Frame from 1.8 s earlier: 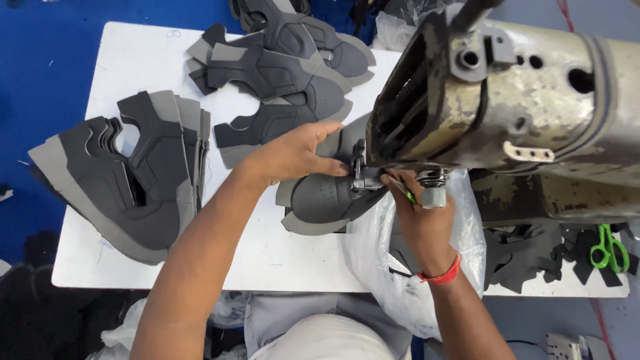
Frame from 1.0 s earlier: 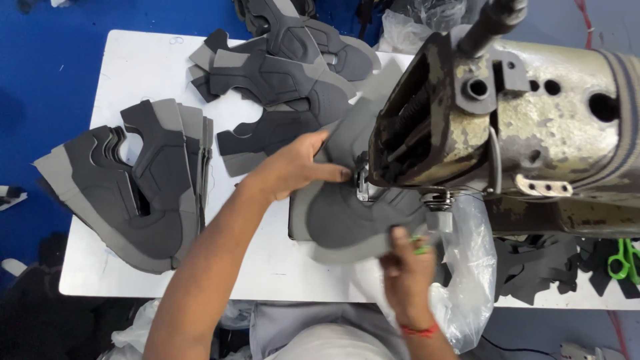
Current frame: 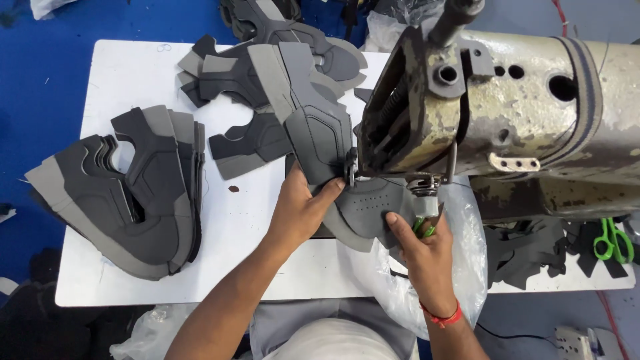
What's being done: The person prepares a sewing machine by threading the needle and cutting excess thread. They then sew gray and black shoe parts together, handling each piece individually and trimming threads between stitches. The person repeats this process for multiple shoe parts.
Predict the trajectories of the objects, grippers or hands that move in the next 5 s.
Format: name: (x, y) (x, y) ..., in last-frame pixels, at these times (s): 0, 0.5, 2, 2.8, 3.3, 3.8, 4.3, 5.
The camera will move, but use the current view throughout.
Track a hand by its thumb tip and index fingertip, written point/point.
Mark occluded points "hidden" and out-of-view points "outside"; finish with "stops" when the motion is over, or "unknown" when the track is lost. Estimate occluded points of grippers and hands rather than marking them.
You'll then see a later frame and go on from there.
gray and black shoe upper: (345, 178) (345, 178) (320, 159) (323, 175) stops
gray and black shoe upper: (124, 200) (124, 200) (124, 200) (124, 200) (124, 200) (124, 200) (128, 216) (102, 313)
small black fabric strip: hidden hidden hidden hidden (451, 240) (382, 275) (390, 277) (288, 320)
green thread snips: (428, 226) (421, 228) hidden hidden (483, 246) (423, 279) (454, 288) (327, 323)
left hand: (341, 182)/(333, 157) (342, 179)/(333, 151) (340, 178)/(345, 187) (358, 243)/(338, 223) (351, 243)/(366, 220) (357, 283)/(359, 276) (138, 219)/(84, 223) (108, 329)/(95, 299)
right hand: (390, 216)/(400, 210) (383, 216)/(392, 211) (405, 185)/(409, 200) (393, 255)/(407, 223) (463, 235)/(471, 227) (397, 270)/(401, 254) (423, 296)/(420, 291) (306, 336)/(299, 324)

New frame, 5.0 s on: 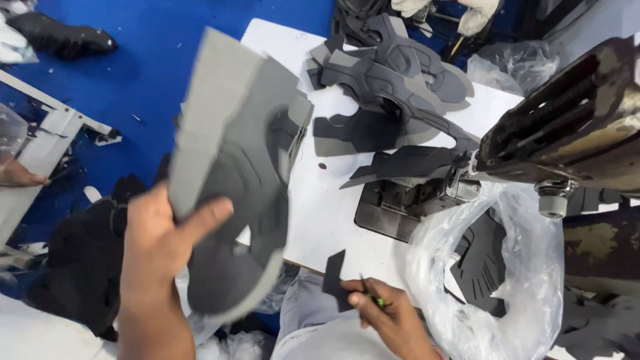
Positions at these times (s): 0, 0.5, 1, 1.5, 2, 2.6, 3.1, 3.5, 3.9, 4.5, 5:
gray and black shoe upper: (238, 185) (444, 279) (428, 266) (426, 254) (428, 252) (424, 253) (423, 249) (426, 251) (432, 248) (433, 253) (422, 240)
small black fabric strip: (337, 280) (422, 290) (523, 302) (392, 279) (389, 273) (380, 274) (383, 270) (385, 272) (388, 270) (381, 258) (372, 247)
green thread snips: (373, 294) (513, 341) (527, 348) (426, 318) (422, 312) (444, 300) (438, 301) (441, 297) (474, 305) (486, 311) (486, 304)
left hand: (228, 207)/(222, 183) (384, 278)/(389, 268) (395, 262)/(400, 252) (386, 269)/(390, 263) (393, 282)/(393, 260) (382, 272)/(382, 249) (387, 268)/(381, 249) (386, 274)/(385, 254) (399, 284)/(400, 277) (393, 268)/(391, 263) (390, 261)/(388, 258)
right hand: (352, 298)/(345, 288) (477, 324)/(493, 307) (502, 329)/(508, 315) (401, 305)/(401, 285) (399, 301)/(399, 278) (427, 293)/(421, 271) (417, 295)/(412, 273) (412, 295)/(418, 278) (440, 293)/(447, 277) (448, 296)/(460, 277) (470, 289)/(468, 275)

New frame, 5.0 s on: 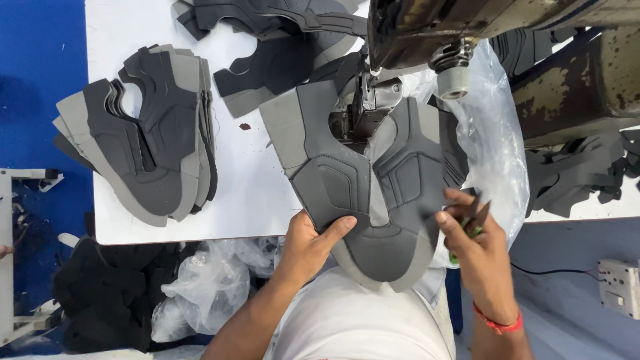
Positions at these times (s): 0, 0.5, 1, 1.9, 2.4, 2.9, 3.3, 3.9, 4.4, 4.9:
gray and black shoe upper: (368, 195) (367, 203) (414, 217) (404, 217) (401, 213) (402, 192) (400, 170) (398, 148) (388, 134) (384, 128)
small black fabric strip: (330, 212) (347, 228) (387, 240) (381, 238) (377, 232) (378, 212) (376, 185) (378, 158) (374, 142) (379, 129)
green thread snips: (468, 225) (422, 236) (471, 255) (453, 244) (452, 253) (453, 238) (452, 199) (453, 165) (445, 138) (439, 124)
left hand: (352, 221)/(352, 216) (366, 241)/(370, 229) (413, 260)/(410, 240) (372, 205)/(373, 196) (370, 189)/(369, 186) (373, 166)/(364, 172) (370, 130)/(372, 129) (367, 137)/(357, 124) (358, 138)/(351, 113) (359, 110)/(350, 98)
right hand: (447, 216)/(444, 200) (393, 241)/(394, 215) (431, 259)/(438, 232) (416, 250)/(434, 209) (415, 255)/(435, 208) (412, 238)/(439, 180) (409, 206)/(438, 149) (411, 174)/(437, 126) (403, 150)/(420, 143) (398, 134)/(417, 144)

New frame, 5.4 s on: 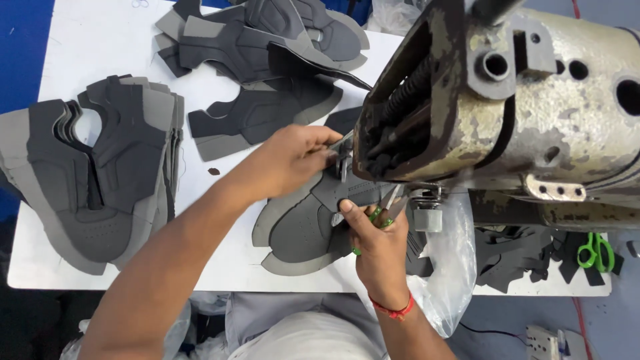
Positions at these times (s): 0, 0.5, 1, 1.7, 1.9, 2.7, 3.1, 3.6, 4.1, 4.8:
gray and black shoe upper: (320, 208) (319, 211) (321, 216) (319, 220) (322, 220) (333, 223) (323, 222) (322, 217) (322, 210) (323, 210)
green thread snips: (382, 213) (384, 213) (407, 217) (396, 219) (397, 225) (384, 225) (383, 225) (378, 220) (381, 211) (381, 211)
left hand: (336, 164)/(349, 154) (332, 205)/(325, 145) (332, 204)/(331, 145) (330, 205)/(331, 149) (329, 207)/(332, 150) (339, 206)/(342, 144) (337, 209)/(342, 148) (337, 202)/(345, 150) (338, 197)/(354, 151) (338, 195)/(350, 145)
right hand: (345, 203)/(363, 209) (348, 203)/(363, 205) (380, 197)/(386, 194) (367, 202)/(373, 182) (370, 213)/(377, 190) (368, 218)/(383, 177) (363, 221)/(376, 179) (363, 215)/(374, 174) (366, 209)/(377, 170) (368, 208)/(378, 169)

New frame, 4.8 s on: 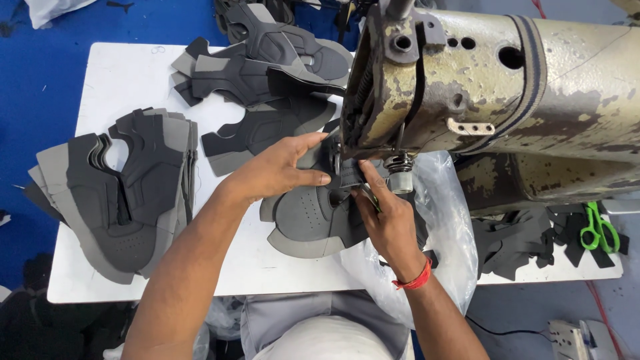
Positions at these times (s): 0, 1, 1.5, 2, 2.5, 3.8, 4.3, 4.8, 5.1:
gray and black shoe upper: (320, 200) (323, 200) (324, 201) (324, 202) (326, 200) (337, 193) (341, 185) (326, 157) (320, 156)
green thread snips: (371, 197) (369, 196) (370, 196) (370, 196) (397, 258) (388, 239) (374, 241) (419, 212) (405, 215)
left hand: (330, 184)/(339, 143) (331, 184)/(339, 141) (329, 184)/(339, 141) (330, 184)/(340, 143) (329, 183)/(338, 143) (323, 170)/(319, 126) (325, 162)/(330, 127) (322, 181)/(324, 160) (323, 177)/(325, 160)
right hand: (359, 197)/(364, 161) (357, 196)/(364, 161) (356, 196)/(364, 159) (356, 196)/(363, 160) (371, 248)/(373, 265) (356, 227)/(372, 230) (344, 224)/(358, 243) (388, 197)/(396, 186) (370, 203)/(373, 208)

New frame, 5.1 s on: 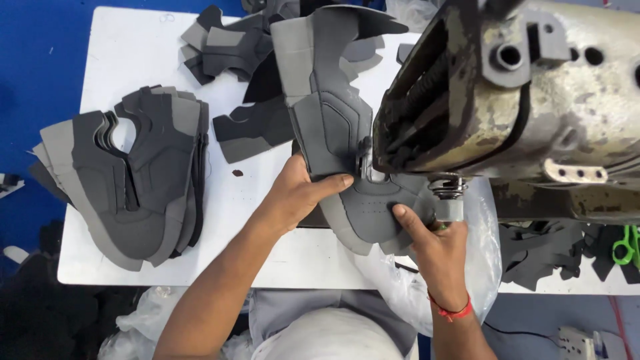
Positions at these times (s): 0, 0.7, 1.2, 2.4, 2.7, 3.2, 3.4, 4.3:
gray and black shoe upper: (370, 20) (370, 20) (318, 18) (229, 120) (221, 59) (278, 73) stops
gray and black shoe upper: (355, 168) (345, 154) (358, 188) (358, 188) (358, 188) (350, 188) (343, 181) (324, 141)
green thread snips: (438, 227) hidden hidden (289, 209) (341, 276) (444, 228) (438, 225) (431, 208)
left hand: (350, 182)/(352, 161) (334, 173)/(336, 162) (272, 51)/(276, 31) (157, 208)/(157, 165) (87, 101)/(110, 32) (352, 219)/(358, 228) (351, 188)/(356, 189) (349, 148)/(353, 156)
right hand: (399, 210)/(401, 215) (427, 190)/(427, 194) (419, 266)/(416, 253) (256, 210)/(284, 198) (305, 297)/(320, 261) (418, 224)/(435, 189) (404, 213)/(416, 184) (406, 188)/(403, 199)

